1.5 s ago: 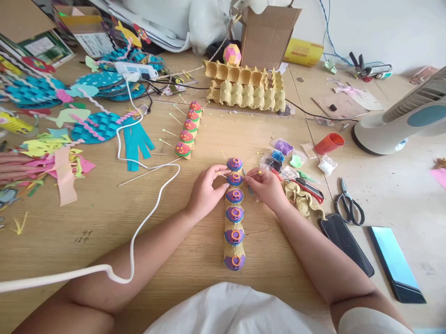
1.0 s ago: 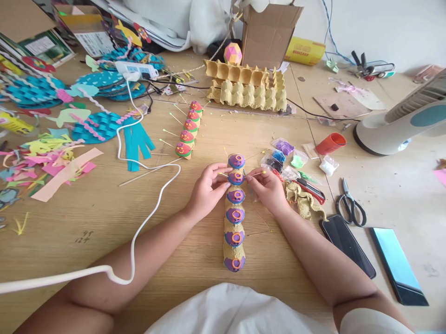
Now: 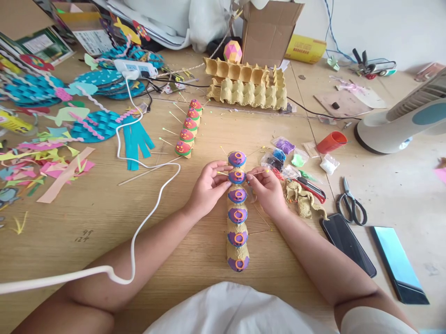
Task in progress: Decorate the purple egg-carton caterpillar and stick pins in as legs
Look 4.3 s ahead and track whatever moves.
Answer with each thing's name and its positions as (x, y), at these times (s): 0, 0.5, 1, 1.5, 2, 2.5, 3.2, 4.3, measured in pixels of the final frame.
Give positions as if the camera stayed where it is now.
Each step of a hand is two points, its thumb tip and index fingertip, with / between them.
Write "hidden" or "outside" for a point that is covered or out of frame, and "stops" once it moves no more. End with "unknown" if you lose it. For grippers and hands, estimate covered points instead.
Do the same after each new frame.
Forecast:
left hand: (231, 183)/(225, 165) (232, 182)/(225, 164) (232, 182)/(225, 164) (231, 182)/(224, 165) (233, 182)/(226, 168) (230, 178)/(229, 176) (229, 177)/(227, 174) (234, 183)/(230, 173)

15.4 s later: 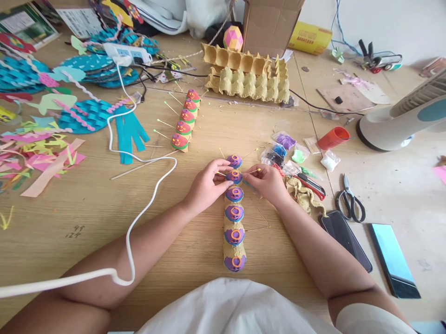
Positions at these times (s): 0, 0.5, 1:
right hand: (242, 174)/(245, 178) (241, 176)/(244, 174) (255, 180)/(250, 164)

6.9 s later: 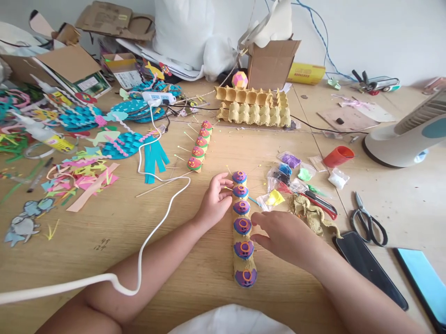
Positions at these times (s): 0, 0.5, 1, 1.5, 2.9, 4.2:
purple egg-carton caterpillar: (242, 227) (242, 227) (242, 211) (243, 206) (240, 200) (240, 200)
left hand: (232, 198)/(227, 176) (231, 198)/(227, 175) (228, 194)/(224, 177) (239, 198)/(240, 190) (243, 200)/(241, 193) (239, 197)/(241, 193)
right hand: (255, 235)/(255, 229) (244, 230)/(241, 223) (243, 214)/(240, 204) (250, 210)/(246, 198) (274, 188)/(271, 185) (268, 215)/(267, 216)

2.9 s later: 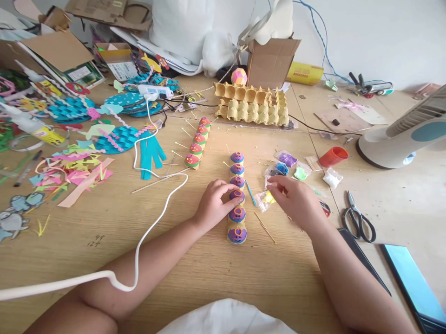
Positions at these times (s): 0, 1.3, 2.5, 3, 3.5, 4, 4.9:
small bag of yellow clay: (265, 199) hidden hidden hidden (267, 213) (266, 210) (269, 198)
left hand: (241, 197)/(238, 191) (237, 194)/(238, 191) (240, 198)/(239, 201) (240, 198)/(236, 204) (224, 186)/(224, 184) (226, 187)/(223, 178) (240, 198)/(239, 197)
right hand: (271, 186)/(268, 183) (265, 212)/(263, 213) (246, 206)/(241, 206) (251, 206)/(245, 204) (279, 202)/(265, 200) (277, 209)/(265, 203) (267, 192)/(266, 195)

